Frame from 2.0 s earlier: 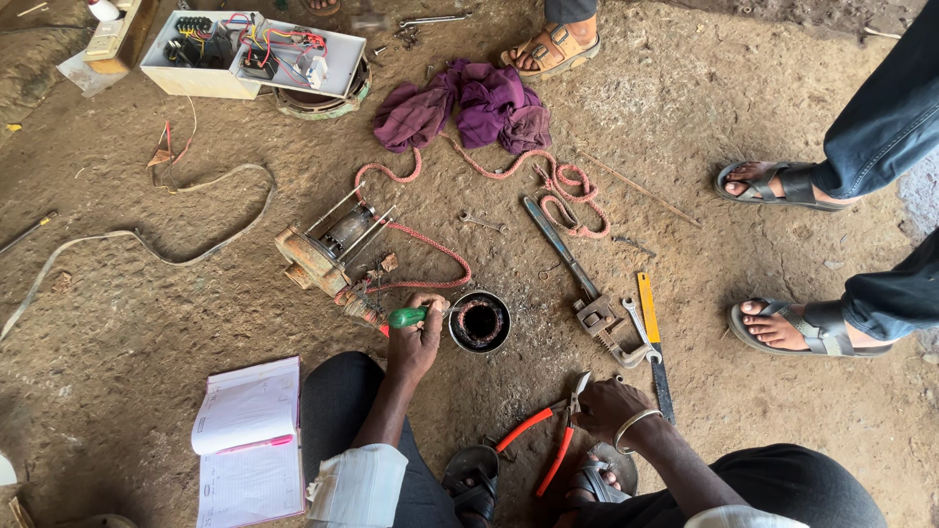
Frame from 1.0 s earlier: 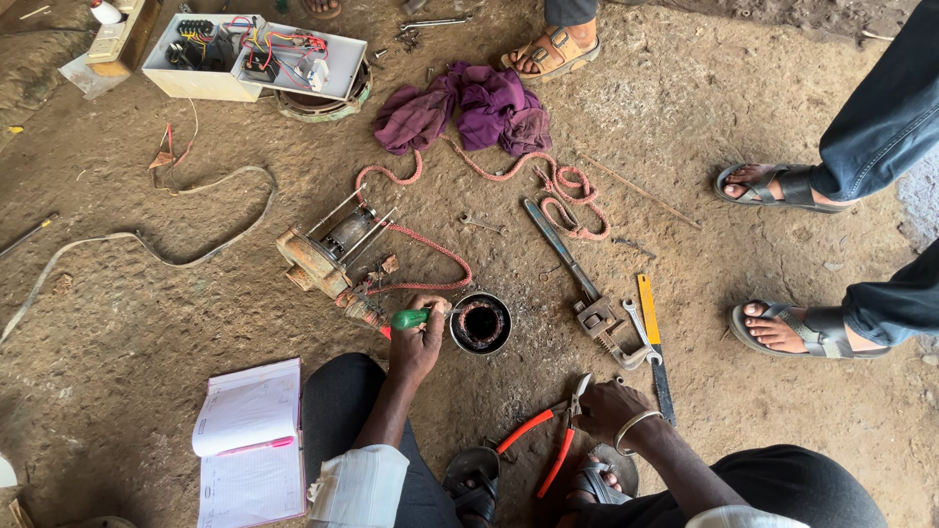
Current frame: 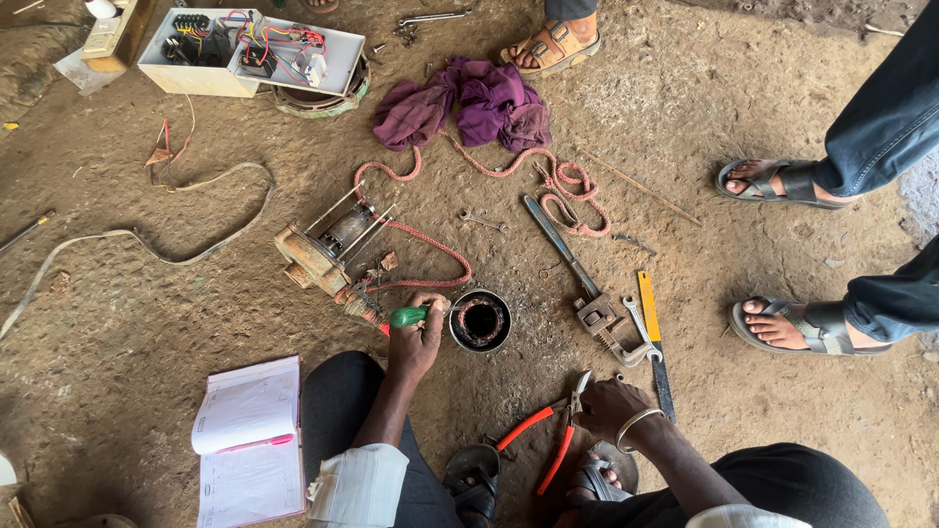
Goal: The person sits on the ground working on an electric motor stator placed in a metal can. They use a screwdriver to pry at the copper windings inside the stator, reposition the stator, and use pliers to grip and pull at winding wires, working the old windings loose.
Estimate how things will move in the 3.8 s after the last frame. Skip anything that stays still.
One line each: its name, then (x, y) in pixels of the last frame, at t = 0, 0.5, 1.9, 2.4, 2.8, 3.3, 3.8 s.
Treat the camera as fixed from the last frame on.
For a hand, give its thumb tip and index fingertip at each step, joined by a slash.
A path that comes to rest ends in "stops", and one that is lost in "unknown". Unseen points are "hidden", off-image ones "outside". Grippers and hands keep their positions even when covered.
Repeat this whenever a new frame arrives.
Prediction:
green-handled screwdriver: (420, 314) (420, 315) (419, 315) (420, 316) (422, 317) (422, 316) (346, 298)
left hand: (438, 303)/(443, 302) (439, 306)/(444, 304) (439, 306)/(443, 304) (440, 306)/(444, 304) (441, 307)/(444, 304) (441, 307)/(444, 304) (362, 282)/(365, 278)

